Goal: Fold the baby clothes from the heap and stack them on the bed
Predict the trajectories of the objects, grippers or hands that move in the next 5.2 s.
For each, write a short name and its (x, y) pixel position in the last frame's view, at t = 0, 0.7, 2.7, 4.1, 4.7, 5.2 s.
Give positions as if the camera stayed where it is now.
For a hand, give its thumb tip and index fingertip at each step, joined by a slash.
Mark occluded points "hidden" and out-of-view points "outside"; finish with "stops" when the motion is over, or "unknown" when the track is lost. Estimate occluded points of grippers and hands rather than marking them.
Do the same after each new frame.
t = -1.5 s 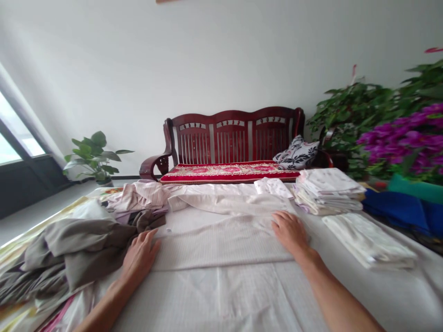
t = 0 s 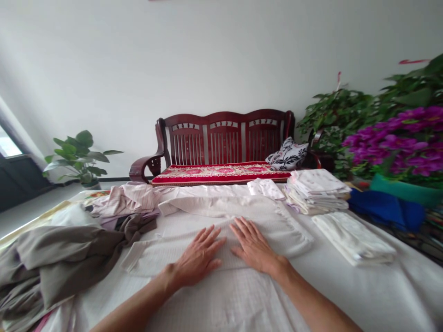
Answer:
white ribbed baby pants: (221, 229) (221, 229) (225, 231) (222, 241) (226, 247) (225, 228)
left hand: (220, 262)/(227, 240) (224, 300)/(240, 272) (181, 196)/(180, 193) (125, 252)/(133, 249) (150, 242)/(154, 234) (158, 222)/(157, 220)
right hand: (233, 246)/(230, 224) (266, 222)/(266, 213) unknown

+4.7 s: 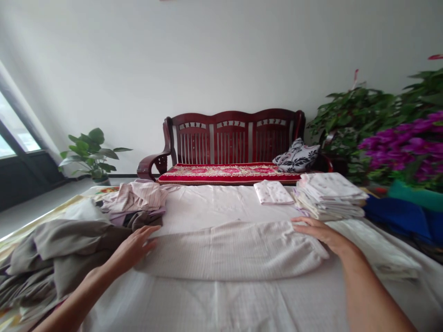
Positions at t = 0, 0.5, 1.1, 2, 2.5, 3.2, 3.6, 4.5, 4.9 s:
white ribbed baby pants: (232, 250) (232, 230) stops
left hand: (156, 240)/(160, 232) (165, 220)/(163, 219) (189, 236)/(193, 224) (195, 250)/(205, 249) (198, 250)/(202, 253) (204, 242)/(201, 251) (202, 238)/(202, 244) (202, 241)/(206, 226) (193, 235)/(191, 221)
right hand: (294, 225)/(292, 222) (300, 210)/(301, 206) (271, 225)/(269, 213) (242, 242)/(238, 225) (234, 252)/(227, 234) (279, 223)/(276, 215) (276, 219)/(272, 214) (271, 212)/(269, 210) (260, 227)/(259, 215)

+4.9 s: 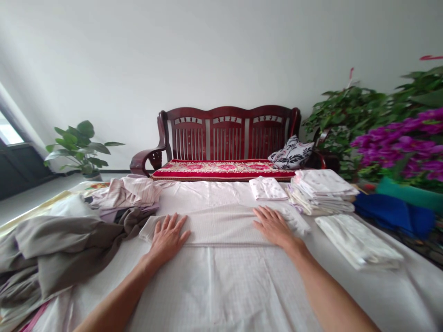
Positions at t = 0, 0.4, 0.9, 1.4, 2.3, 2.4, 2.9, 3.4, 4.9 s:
left hand: (188, 231)/(186, 217) (206, 224)/(215, 221) (249, 238)/(254, 228) (248, 240)/(254, 230) (241, 214)/(244, 204) (244, 217)/(249, 208) (245, 218)/(248, 207) (204, 224)/(205, 211) (187, 214)/(179, 196)
right hand: (255, 223)/(253, 211) (253, 215)/(248, 216) (253, 207)/(252, 210) (257, 205)/(253, 203) (265, 215)/(262, 209) (259, 218)/(256, 208) (255, 219)/(252, 207) (262, 217)/(263, 207) (262, 216)/(264, 207)

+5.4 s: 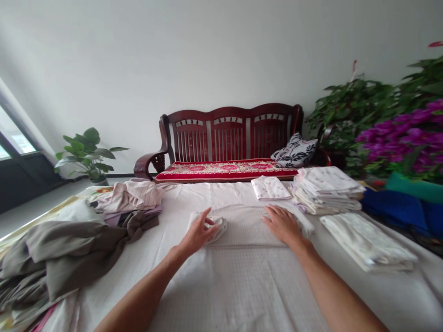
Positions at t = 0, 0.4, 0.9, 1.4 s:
left hand: (216, 225)/(212, 209) (212, 232)/(215, 217) (196, 215)/(190, 208) (203, 216)/(201, 217)

